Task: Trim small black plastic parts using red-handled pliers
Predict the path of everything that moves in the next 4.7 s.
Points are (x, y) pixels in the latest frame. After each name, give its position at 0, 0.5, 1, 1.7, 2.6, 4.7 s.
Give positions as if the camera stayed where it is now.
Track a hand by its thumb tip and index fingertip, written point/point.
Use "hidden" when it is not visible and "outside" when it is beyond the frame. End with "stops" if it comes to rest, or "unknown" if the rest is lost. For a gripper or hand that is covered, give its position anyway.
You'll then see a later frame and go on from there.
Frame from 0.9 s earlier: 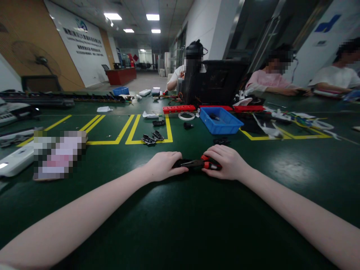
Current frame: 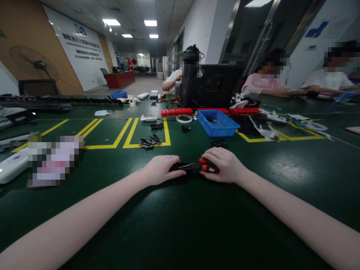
red-handled pliers: (200, 166) (200, 166) (200, 166) (200, 166) (200, 167) (203, 154)
left hand: (185, 172)/(177, 169) (185, 173)/(178, 168) (185, 172)/(178, 168) (184, 171)/(178, 168) (184, 173)/(180, 165) (263, 185)/(263, 180)
right hand: (201, 171)/(201, 159) (202, 171)/(201, 159) (202, 172)/(202, 160) (202, 171)/(202, 160) (202, 172)/(202, 162) (204, 160)/(204, 150)

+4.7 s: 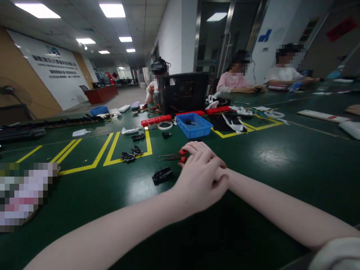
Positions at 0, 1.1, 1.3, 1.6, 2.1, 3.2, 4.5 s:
red-handled pliers: (179, 157) (182, 154) (180, 156) (180, 157) (180, 161) (180, 166) (177, 160)
black plastic part: (163, 176) (163, 176) (163, 176) (163, 176) (160, 174) (160, 174) (158, 170)
left hand: (224, 176)/(225, 171) (309, 261)/(308, 234) outside/(291, 232) (181, 191)/(191, 191) (162, 175)/(160, 166) (162, 178)/(163, 176) (162, 176)/(160, 173)
right hand: (181, 162)/(180, 153) (180, 161)/(183, 152) (180, 163)/(183, 153) (179, 163)/(182, 152) (180, 165)/(181, 153) (182, 170)/(181, 158) (181, 162)/(173, 152)

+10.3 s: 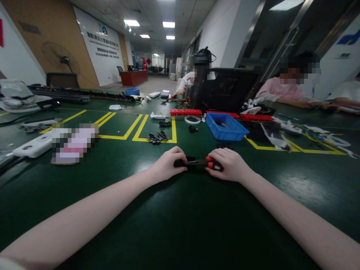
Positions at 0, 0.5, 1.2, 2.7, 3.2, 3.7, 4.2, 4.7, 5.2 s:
red-handled pliers: (206, 163) (206, 163) (206, 163) (207, 162) (206, 163) (206, 161) (211, 153) (206, 149) (206, 148)
left hand: (186, 168)/(186, 165) (187, 168)/(187, 165) (187, 169)/(187, 166) (187, 167)/(187, 164) (186, 168)/(186, 165) (185, 165)/(185, 164) (204, 167)/(209, 161) outside outside
right hand: (207, 168)/(208, 159) (207, 168)/(208, 159) (207, 168)/(207, 159) (208, 167)/(208, 159) (207, 168)/(208, 160) (207, 166)/(208, 157) (209, 156)/(212, 150) (206, 153)/(213, 151) (207, 153)/(212, 150)

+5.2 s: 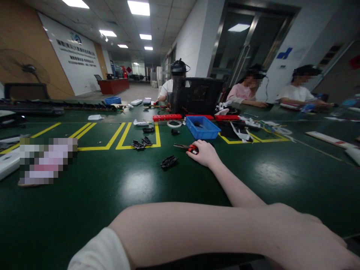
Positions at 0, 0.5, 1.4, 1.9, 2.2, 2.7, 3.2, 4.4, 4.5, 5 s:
red-handled pliers: (188, 148) (190, 148) (197, 146) (190, 154) (187, 157) (185, 159) stops
left hand: outside (248, 214)/(242, 210) (167, 170)/(171, 166) (167, 170)/(174, 166) (167, 171)/(174, 167) (167, 174)/(173, 171) (168, 174)/(171, 170) (168, 167)/(169, 167) (168, 167)/(169, 167) (167, 170)/(169, 167)
right hand: (189, 152)/(193, 149) (189, 152)/(194, 148) (200, 149)/(195, 146) (187, 149)/(192, 154) (188, 148)/(189, 154) (185, 151)/(187, 157) (180, 156)/(187, 158) stops

